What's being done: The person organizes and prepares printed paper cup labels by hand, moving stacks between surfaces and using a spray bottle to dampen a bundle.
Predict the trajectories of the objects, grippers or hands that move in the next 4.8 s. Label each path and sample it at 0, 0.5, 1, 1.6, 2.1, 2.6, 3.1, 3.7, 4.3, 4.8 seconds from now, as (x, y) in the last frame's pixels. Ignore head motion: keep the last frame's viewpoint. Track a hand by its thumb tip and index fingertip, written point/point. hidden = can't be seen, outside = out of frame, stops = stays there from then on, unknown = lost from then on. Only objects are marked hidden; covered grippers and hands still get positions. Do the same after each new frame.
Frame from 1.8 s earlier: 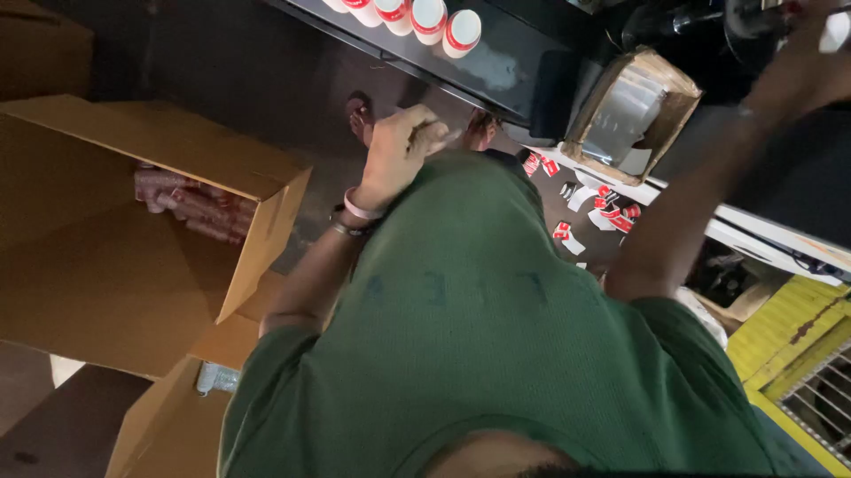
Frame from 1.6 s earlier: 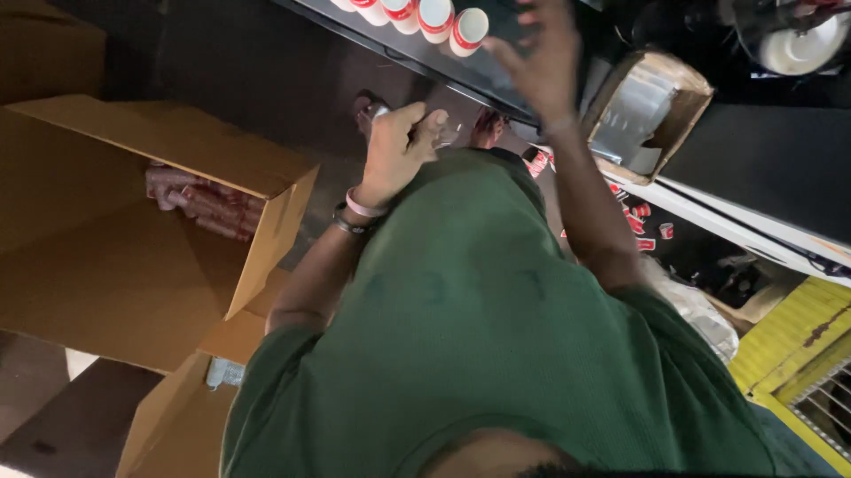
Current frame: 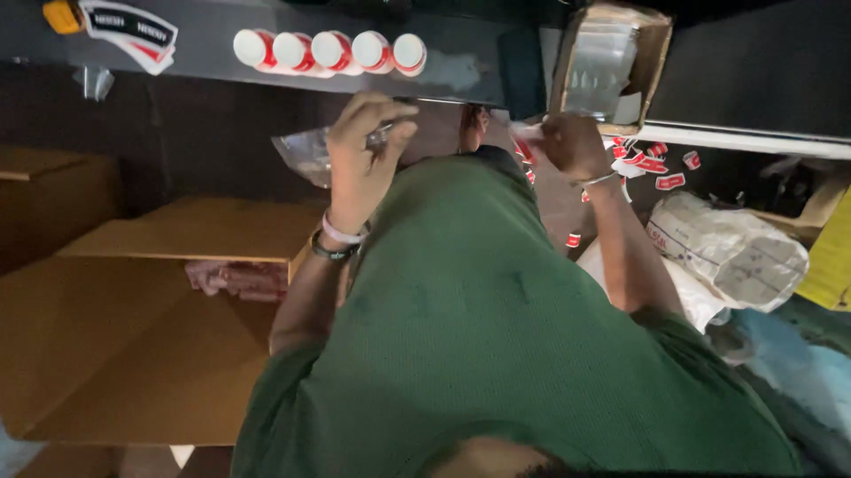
clear plastic sleeve: (306, 154) (342, 132) (328, 159) (299, 164) (314, 166) (372, 180) (358, 156) (307, 123) (320, 118) (349, 136)
red paper cup: hidden hidden hidden (340, 148) (335, 142) (315, 134) (282, 138) (405, 127) (550, 102) (577, 195)
few nested red paper cups: hidden hidden hidden (408, 80) outside (469, 4) hidden hidden hidden hidden
left hand: (416, 123)/(410, 109) (458, 132)/(452, 126) (374, 137)/(387, 71) (394, 128)/(375, 74) (385, 133)/(377, 80) (360, 144)/(348, 98) (371, 133)/(335, 101) (450, 140)/(418, 93) (460, 167)/(440, 105) (479, 142)/(468, 108)

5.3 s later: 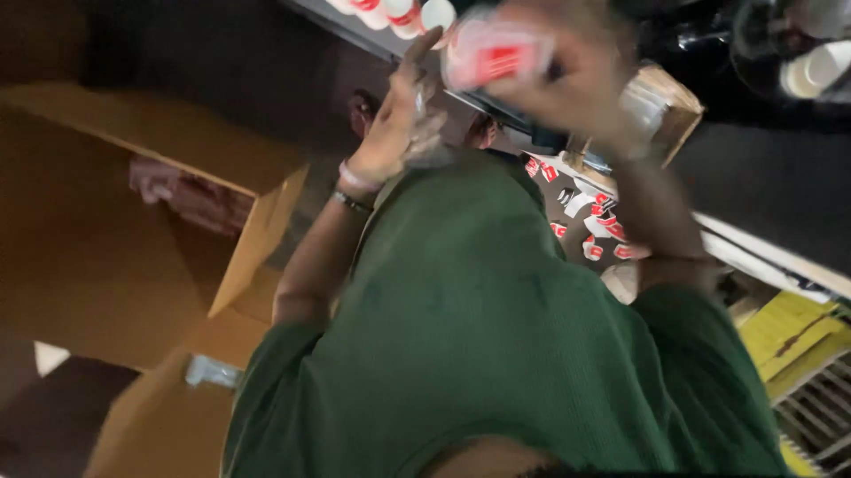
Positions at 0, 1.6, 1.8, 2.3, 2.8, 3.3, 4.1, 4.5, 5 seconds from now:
clear plastic sleeve: (425, 139) (403, 132) (420, 112) (445, 128) (449, 84) (451, 114) (495, 215) (473, 102) (451, 70)
left hand: (415, 95)/(438, 44) (418, 84)/(426, 68) (420, 82)/(416, 70) (438, 110)/(434, 100) (372, 90)/(370, 101) (439, 116)/(461, 71) (441, 175)/(453, 186) (450, 94)/(460, 88) (438, 45)/(446, 54)

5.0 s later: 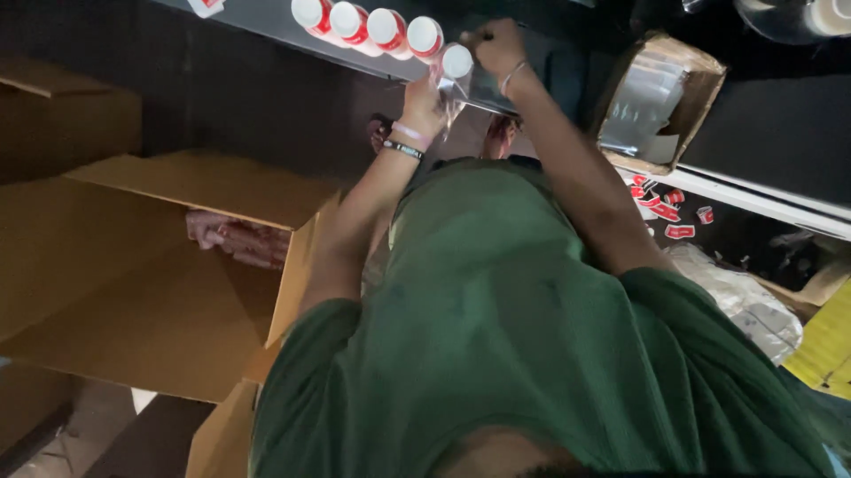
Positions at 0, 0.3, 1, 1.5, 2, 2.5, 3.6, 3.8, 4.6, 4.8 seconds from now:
stack of red paper cups: (455, 64) (446, 100) (396, 130) (229, 220) (195, 239) stops
clear plastic sleeve: (453, 86) (436, 115) (364, 129) (237, 211) (195, 239) stops
clear plastic sleeve: hidden hidden hidden hidden (511, 9) (465, 116) (437, 149) (467, 195) (426, 121) (457, 63)
left hand: (439, 64)/(448, 71) (437, 86)/(445, 87) (474, 124)/(464, 91) (409, 164)/(406, 120) (410, 184)/(410, 171) (468, 103)/(458, 91) (421, 121)/(427, 132) (438, 134)/(439, 152) (401, 81)/(399, 66) (421, 58)/(430, 52)
right hand: (460, 40)/(469, 44) (462, 85)/(468, 81) (434, 166)/(436, 150) (435, 169)/(419, 124) (513, 12)/(517, 25) (481, 102)/(480, 104) (467, 94)/(459, 110) (472, 131)/(465, 148) (457, 98)/(455, 96) (451, 4)/(446, 27)

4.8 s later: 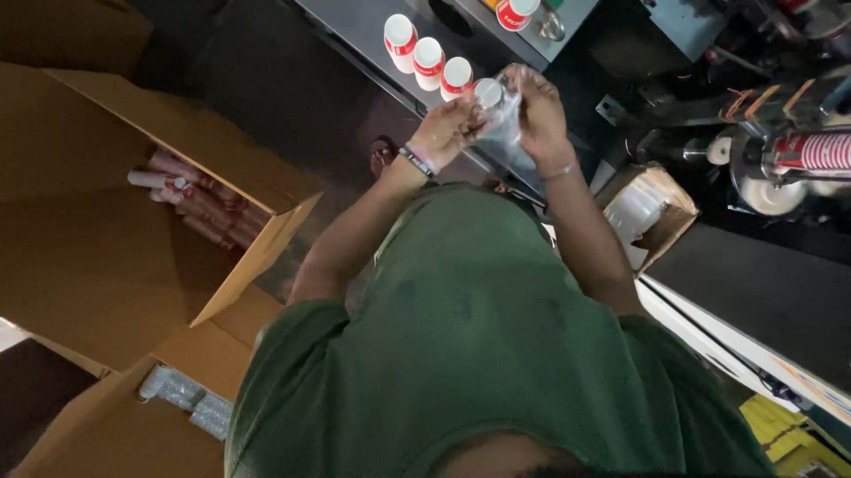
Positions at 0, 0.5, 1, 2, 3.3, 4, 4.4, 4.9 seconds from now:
stack of red paper cups: (488, 96) (488, 96) (446, 162) (324, 216) hidden hidden hidden hidden
clear plastic sleeve: (500, 119) (494, 110) (448, 161) (382, 169) hidden hidden hidden hidden
short stack of red paper cups: (814, 151) (814, 151) (814, 151) (814, 151) hidden outside (532, 53) (594, 112)
left hand: (467, 103)/(476, 101) (466, 96)/(472, 94) (455, 132)/(452, 131) (387, 171)/(372, 145) (465, 164)/(464, 138) (457, 139)/(479, 151) (460, 119)/(476, 123) (497, 126)/(504, 119)
right hand: (518, 73)/(508, 88) (510, 71)/(508, 80) (478, 135)/(481, 138) (422, 196)/(409, 157) unknown

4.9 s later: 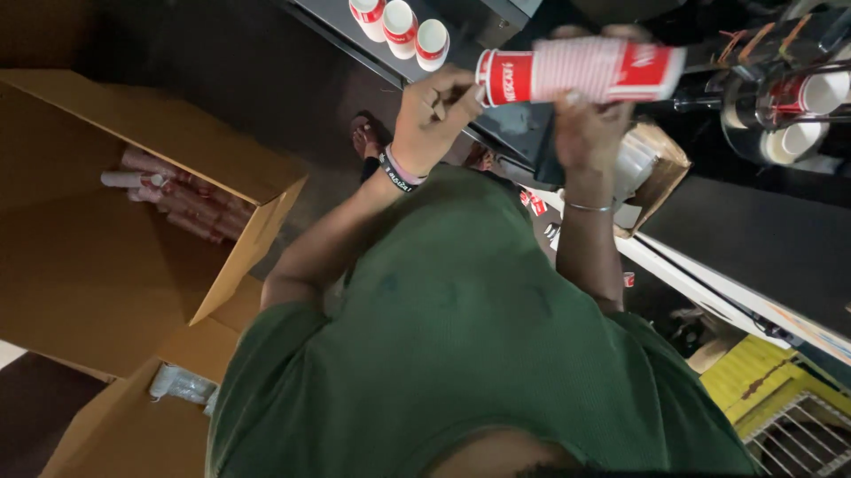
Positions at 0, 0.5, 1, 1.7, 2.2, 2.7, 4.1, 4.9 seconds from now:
stack of red paper cups: (431, 44) (431, 44) (431, 44) (431, 44) (431, 44) (431, 44) (431, 44) (431, 117)
clear plastic sleeve: hidden hidden hidden hidden hidden (519, 120) (437, 99) (430, 113)
short stack of red paper cups: (581, 73) (633, 83) (600, 124) (522, 89) stops
left hand: (481, 98)/(488, 90) (474, 108)/(480, 103) (474, 124)/(487, 130) (435, 164)/(440, 167) (470, 151)/(469, 146) (503, 140)/(501, 155) (435, 109)/(435, 108) (433, 98)/(435, 74)
right hand: (568, 89)/(612, 35) (589, 118)/(658, 76) (591, 146)/(610, 120) (569, 112)/(594, 93) (621, 172)/(618, 170) (546, 116)/(576, 96) (474, 71)/(475, 97) (456, 94)/(458, 98)

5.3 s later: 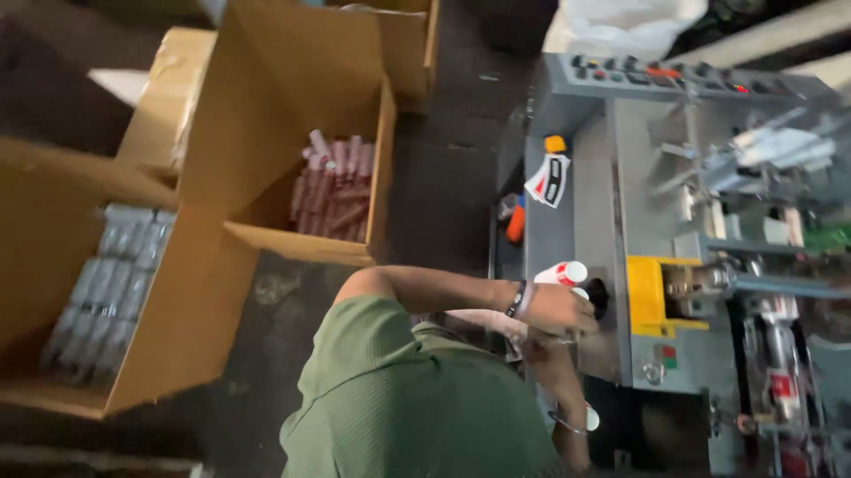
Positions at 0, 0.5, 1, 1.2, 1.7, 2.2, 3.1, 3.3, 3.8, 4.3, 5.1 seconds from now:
stack of red paper cups: (578, 297) (578, 297) (578, 297) (578, 297) (578, 297) (578, 297) (578, 297) (578, 297) (578, 297) (578, 297) (525, 303)
clear plastic sleeve: hidden hidden hidden hidden hidden outside (597, 417) (575, 392) (546, 377) (534, 423) (518, 293)
left hand: (568, 339)/(581, 328) (493, 320)/(516, 293) (480, 336)/(483, 334) (464, 384)/(470, 388) (483, 399)/(475, 382) (544, 382)/(533, 373) (560, 399)/(545, 411) (547, 391)/(546, 387) (568, 360)/(565, 371) (534, 376)/(519, 381) (527, 312)/(532, 310)
right hand: (525, 342)/(525, 338) (486, 328)/(491, 313) (509, 354)/(509, 346) (526, 428)/(526, 428) outside outside (625, 449)/(637, 429) (620, 421)/(625, 420) (570, 380)/(562, 381) (557, 414)/(546, 415) (532, 311)/(532, 311)

